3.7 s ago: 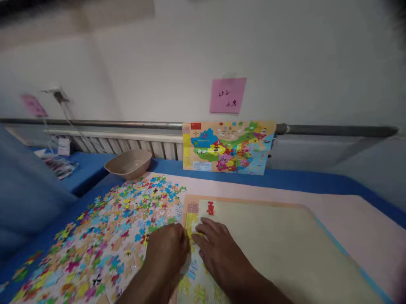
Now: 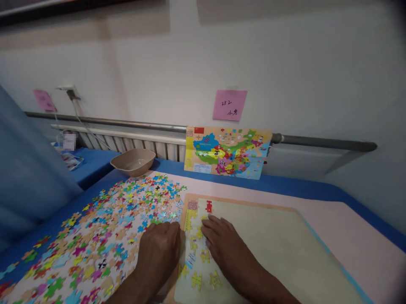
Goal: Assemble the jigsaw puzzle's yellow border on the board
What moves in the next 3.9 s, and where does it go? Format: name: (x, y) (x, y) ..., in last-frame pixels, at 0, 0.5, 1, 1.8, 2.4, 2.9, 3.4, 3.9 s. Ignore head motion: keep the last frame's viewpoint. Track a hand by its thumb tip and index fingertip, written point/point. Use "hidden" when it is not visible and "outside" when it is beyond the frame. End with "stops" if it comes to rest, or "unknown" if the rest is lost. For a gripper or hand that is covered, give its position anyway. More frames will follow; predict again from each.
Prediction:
yellow jigsaw piece: hidden hidden hidden (222, 233) (222, 233) (223, 229) (220, 226) (201, 236)
left hand: (174, 234)/(178, 241) (168, 227)/(170, 237) (170, 236)/(173, 243) (175, 240)/(173, 255) (174, 240)/(172, 254) (172, 236)/(171, 249) (184, 266)/(187, 268) (181, 249)/(184, 257)
right hand: (207, 239)/(197, 231) (202, 250)/(189, 246) (206, 249)/(192, 243) (231, 232)/(230, 241) (229, 265)/(224, 255) (226, 236)/(225, 231) (222, 226)/(222, 224) (204, 237)/(203, 234)

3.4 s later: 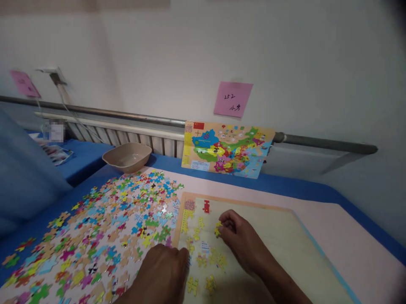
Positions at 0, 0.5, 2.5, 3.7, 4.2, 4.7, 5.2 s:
yellow jigsaw piece: (218, 229) (197, 239) (192, 247) (192, 246) (204, 232) (204, 233) (207, 230)
left hand: (180, 268)/(182, 270) (176, 252)/(179, 260) (188, 250)/(185, 254) (184, 254)/(188, 267) (178, 246)/(181, 256) (191, 266)/(199, 255) (215, 299)/(208, 249)
right hand: (220, 228)/(219, 226) (202, 240)/(200, 237) (191, 242)/(195, 250) (190, 236)/(194, 252) (205, 226)/(208, 237) (206, 228)/(209, 238) (207, 223)/(211, 234)

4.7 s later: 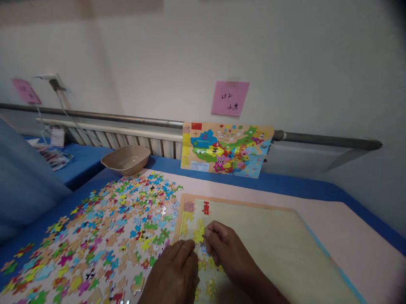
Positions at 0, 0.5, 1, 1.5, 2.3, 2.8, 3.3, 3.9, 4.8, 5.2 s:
yellow jigsaw piece: (202, 236) (205, 233) (193, 244) (191, 244) (185, 240) (184, 240) (184, 240) (183, 243) stops
left hand: (190, 270)/(198, 258) outside/(208, 252) (181, 251)/(186, 260) (181, 250)/(185, 255) (178, 251)/(187, 252) (177, 254)/(186, 254) (176, 256)/(186, 254) (168, 241)/(171, 253) (171, 259)/(175, 265) (171, 265)/(174, 267)
right hand: (205, 231)/(208, 241) (206, 225)/(210, 236) (193, 241)/(196, 249) (197, 242)/(195, 250) (194, 250)/(189, 246) (194, 250)/(189, 247) (193, 248)/(189, 245) (196, 249)/(187, 241) (197, 246)/(188, 243) (196, 246)/(187, 242)

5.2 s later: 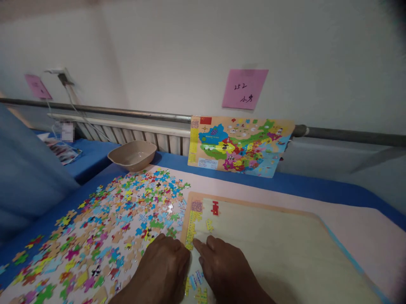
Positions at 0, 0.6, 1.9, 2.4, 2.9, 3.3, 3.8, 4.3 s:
left hand: (178, 267)/(181, 270) (175, 267)/(180, 271) (180, 250)/(181, 263) (182, 251)/(184, 263) (179, 252)/(186, 253) (178, 259)/(193, 249) (182, 242)/(186, 253) (188, 240)/(189, 250)
right hand: (204, 248)/(195, 244) (203, 248)/(194, 242) (205, 246)/(198, 244) (201, 247)/(193, 237) (201, 247)/(194, 242) (200, 246)/(193, 241) (200, 245)/(193, 241) (202, 248)/(200, 260)

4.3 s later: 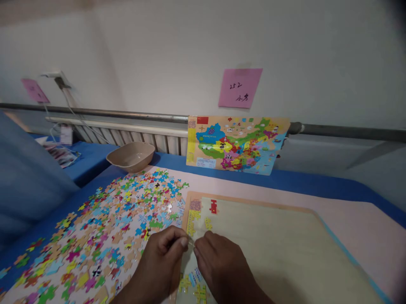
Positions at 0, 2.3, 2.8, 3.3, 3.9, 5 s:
yellow jigsaw piece: (191, 242) (188, 252) (187, 252) (191, 250) (191, 248) (210, 233)
left hand: (187, 238)/(188, 248) (191, 248)/(188, 243) (187, 245)/(185, 241) (184, 234)/(181, 236) (178, 235)/(180, 246) (179, 244)/(184, 253)
right hand: (200, 246)/(199, 258) (197, 259)/(196, 260) (195, 263)/(187, 252) (199, 256)/(191, 247) (195, 252)/(192, 247) (218, 239)/(211, 233)

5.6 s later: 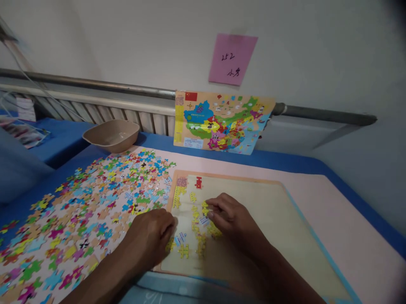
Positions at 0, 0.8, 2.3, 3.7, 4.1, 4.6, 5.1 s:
yellow jigsaw piece: (193, 198) (193, 198) (193, 198) (194, 196) (186, 202) (179, 212) (178, 212)
left hand: (168, 224)/(166, 236) (171, 222)/(168, 235) (166, 215)/(166, 229) (164, 218)/(166, 228) (166, 212)/(168, 224) (170, 220)/(173, 231) (170, 223)/(176, 228)
right hand: (211, 212)/(205, 207) (212, 206)/(206, 202) (204, 198)/(202, 201) (197, 195)/(195, 196) (190, 196)/(190, 199) (183, 205)/(183, 207) (185, 205)/(184, 209)

